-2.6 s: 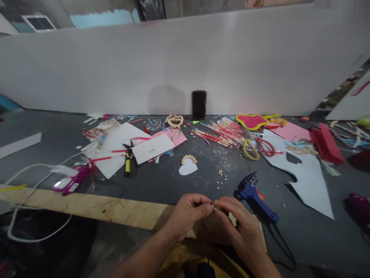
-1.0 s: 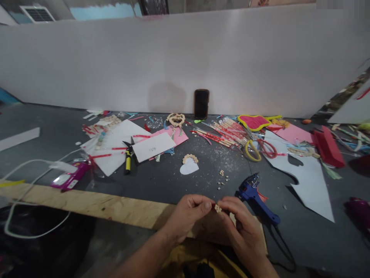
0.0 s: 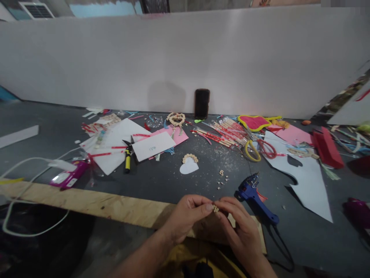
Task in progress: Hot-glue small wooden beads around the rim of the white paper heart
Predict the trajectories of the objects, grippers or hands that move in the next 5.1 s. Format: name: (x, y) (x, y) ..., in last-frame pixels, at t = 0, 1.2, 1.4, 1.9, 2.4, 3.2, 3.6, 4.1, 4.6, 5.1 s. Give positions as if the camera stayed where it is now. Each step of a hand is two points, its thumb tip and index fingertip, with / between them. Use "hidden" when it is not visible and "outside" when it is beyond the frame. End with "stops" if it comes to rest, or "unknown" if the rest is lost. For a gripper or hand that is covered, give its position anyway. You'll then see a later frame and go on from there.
left hand: (214, 206)/(216, 210) (214, 210)/(214, 212) (216, 211)/(214, 214) (214, 211)/(213, 210) (216, 216)/(214, 213) (217, 213)/(215, 213) stops
right hand: (220, 212)/(215, 204) (220, 212)/(213, 205) (219, 213)/(213, 206) (220, 214)/(216, 209) stops

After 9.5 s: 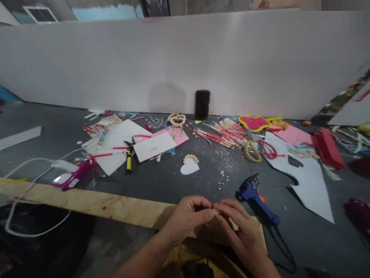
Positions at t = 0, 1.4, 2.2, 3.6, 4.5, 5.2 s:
blue hot glue gun: (255, 199) (274, 188) (240, 211) (241, 211) (253, 193) (253, 193)
small wooden bead cluster: (216, 212) (201, 196) (200, 196) (202, 196) (202, 193) (197, 191)
left hand: (217, 213)/(215, 213) (203, 197)/(202, 193) (200, 198)/(202, 195) (199, 200)/(200, 195) (200, 196)/(199, 193) (190, 193)/(195, 191)
right hand: (221, 214)/(214, 207) (267, 198)/(265, 192) (243, 225)/(237, 204) (244, 224)/(238, 203) (236, 203)/(233, 195) (196, 195)/(197, 193)

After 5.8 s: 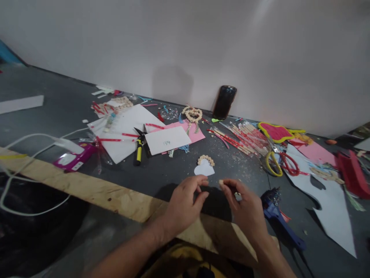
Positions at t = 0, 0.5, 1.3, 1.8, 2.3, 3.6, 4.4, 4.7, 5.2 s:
small wooden bead cluster: (221, 182) (212, 170) (211, 167) stops
left hand: (203, 191)/(207, 178) (207, 174)/(214, 157) (208, 174)/(215, 161) (207, 174)/(214, 162) (207, 174)/(214, 161) (206, 168)/(214, 158) unknown
right hand: (223, 185)/(221, 183) (217, 169)/(216, 170) (215, 168)/(215, 169) (214, 169)/(215, 169) (216, 169)/(216, 170) (222, 175)/(219, 173) (218, 172)/(216, 172) stops

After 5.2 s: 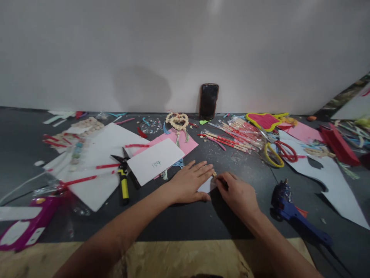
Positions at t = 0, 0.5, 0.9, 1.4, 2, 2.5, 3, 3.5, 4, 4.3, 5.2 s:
right hand: (219, 179)/(219, 180) (219, 180)/(219, 181) (219, 180)/(219, 182) (229, 189)/(226, 186) (245, 209)/(252, 226) (255, 215)/(257, 232) (246, 209)/(237, 196) (227, 187)/(222, 175) (219, 180)/(214, 169) (218, 181)/(214, 170) (246, 197)/(235, 188)

